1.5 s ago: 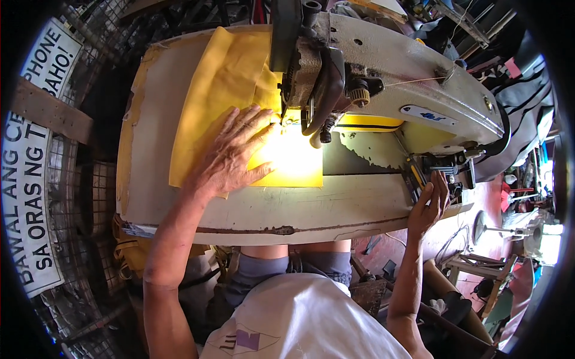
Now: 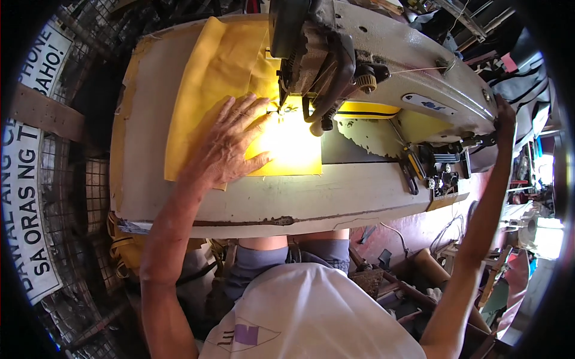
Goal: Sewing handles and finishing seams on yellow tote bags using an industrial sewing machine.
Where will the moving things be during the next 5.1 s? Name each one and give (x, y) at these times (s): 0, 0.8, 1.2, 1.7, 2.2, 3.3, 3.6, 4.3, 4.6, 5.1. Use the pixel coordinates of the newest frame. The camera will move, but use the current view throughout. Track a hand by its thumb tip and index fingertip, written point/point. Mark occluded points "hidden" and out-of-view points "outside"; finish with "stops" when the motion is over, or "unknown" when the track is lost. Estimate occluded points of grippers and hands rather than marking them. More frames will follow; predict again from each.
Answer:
yellow tote bag with striped handle: (234, 106) (233, 107) (236, 104) (187, 92) (183, 173) (189, 186) (188, 184) (185, 174) stops
small dark thread snips: (409, 178) (409, 178) (409, 178) (409, 178) (409, 178) (234, 139) (288, 156) (197, 138) (196, 135) (204, 128)
black sewing machine handwheel: (499, 123) (499, 124) (494, 122) (483, 124) (496, 124) stops
left hand: (271, 152)/(270, 116) (272, 158)/(269, 119) (265, 135)/(274, 100) (210, 102)/(206, 78) (214, 148)/(204, 132) (233, 122)/(228, 118) (190, 140)/(192, 118) (181, 140)/(182, 128) (184, 137)/(182, 132) (180, 138)/(176, 129)
right hand: (506, 107)/(503, 100) (467, 163)/(481, 153) (501, 122)/(505, 115) (479, 96)/(477, 92) (457, 159)/(466, 151) (252, 149)/(251, 142) (289, 162)/(294, 147) (202, 147)/(207, 132) (201, 142)/(206, 130) (209, 144)/(209, 126)

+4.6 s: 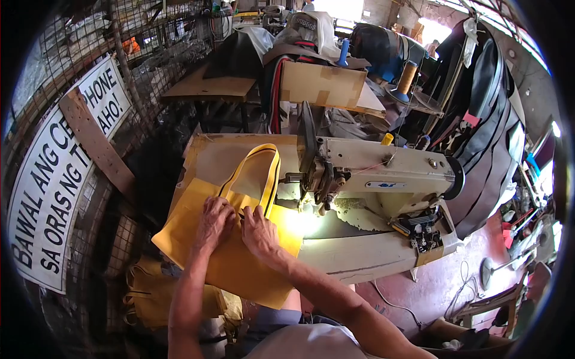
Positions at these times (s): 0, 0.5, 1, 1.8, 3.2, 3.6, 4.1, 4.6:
yellow tote bag with striped handle: (229, 241) (228, 241) (221, 238) (206, 236) (175, 222) (178, 209) (222, 243) (223, 232)
small dark thread snips: (242, 216) (248, 213) (334, 226) (247, 215) (237, 223) (370, 231) (375, 235) (376, 234)
left hand: (233, 216)/(232, 213) (229, 216)/(228, 210) (281, 250)/(268, 233) (220, 229)/(222, 221) (148, 225)/(153, 203) (206, 219)/(207, 201) (264, 261)/(255, 232) (238, 193)/(229, 174)
right hand: (245, 222)/(249, 214) (250, 224)/(251, 212) (329, 230)/(337, 218) (249, 220)/(253, 216) (236, 232)/(240, 221) (367, 235)/(372, 223) (373, 234)/(379, 224) (375, 234)/(378, 225)

